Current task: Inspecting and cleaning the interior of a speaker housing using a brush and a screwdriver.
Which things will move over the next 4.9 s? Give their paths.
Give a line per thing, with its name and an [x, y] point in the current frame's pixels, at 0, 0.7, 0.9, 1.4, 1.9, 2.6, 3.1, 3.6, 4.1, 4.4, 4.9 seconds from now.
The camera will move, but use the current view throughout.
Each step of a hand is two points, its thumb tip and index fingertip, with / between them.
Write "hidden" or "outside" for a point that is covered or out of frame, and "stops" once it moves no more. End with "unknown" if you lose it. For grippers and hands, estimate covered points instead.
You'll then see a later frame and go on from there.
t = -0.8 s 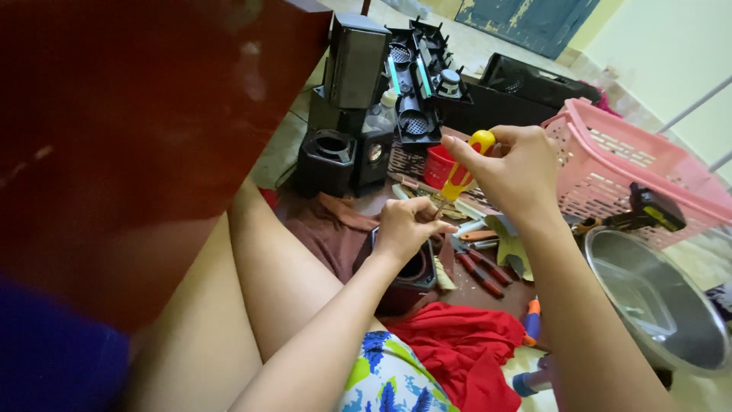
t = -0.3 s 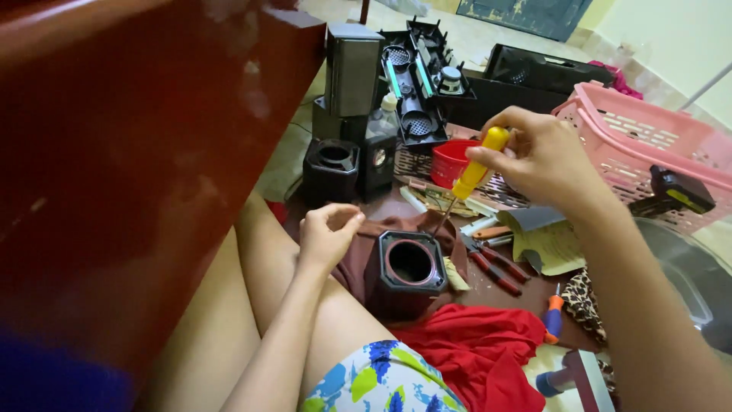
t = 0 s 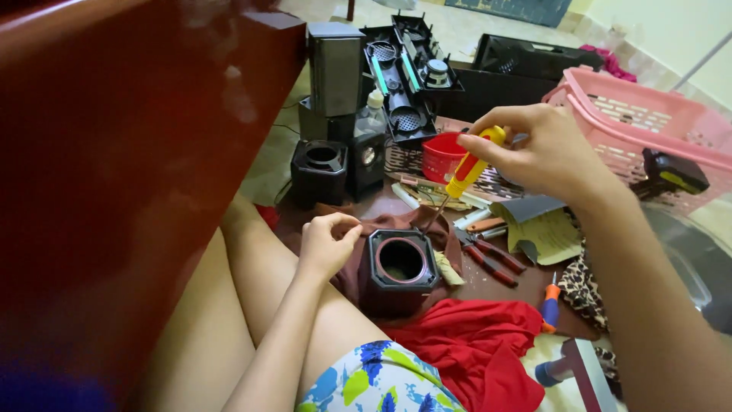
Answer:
yellow and red screwdriver: [460, 182] [513, 182] [510, 209] [499, 217] [489, 218] [488, 221] [481, 224] [476, 226] [474, 221] [472, 217] [399, 178]
black speaker housing with red ring: [397, 272] [413, 270] [412, 266] [397, 246] [386, 245] [405, 255] [407, 258] [407, 257] [408, 259] [411, 259] [402, 259]
left hand: [355, 230]/[356, 224] [435, 301]/[405, 222] [426, 300]/[410, 223] [410, 269]/[378, 214] [399, 281]/[345, 214] [396, 295]/[384, 220] [395, 303]/[392, 222] [397, 297]/[391, 220] [398, 298]/[396, 219] [401, 298]/[399, 218] [399, 295]/[386, 221]
right hand: [469, 145]/[470, 135] [558, 146]/[572, 161] [567, 199]/[565, 215] [549, 214]/[547, 224] [548, 208]/[540, 222] [546, 216]/[537, 219] [538, 219]/[525, 228] [537, 211]/[528, 223] [533, 194]/[525, 216] [527, 186]/[521, 217] [399, 136]/[416, 143]

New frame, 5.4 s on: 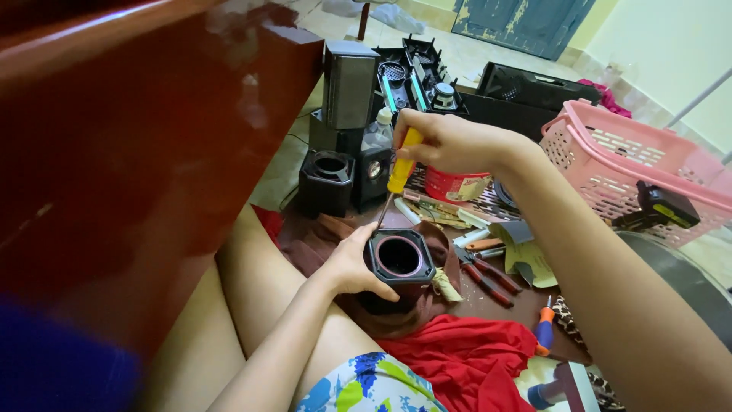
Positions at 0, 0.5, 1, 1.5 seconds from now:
left hand: [393, 299]/[381, 226] [394, 207]/[395, 200] [398, 211]/[394, 205] [393, 208]/[396, 199]
right hand: [404, 155]/[401, 149] [377, 134]/[402, 137] [388, 138]/[414, 142] [392, 155]/[391, 145]

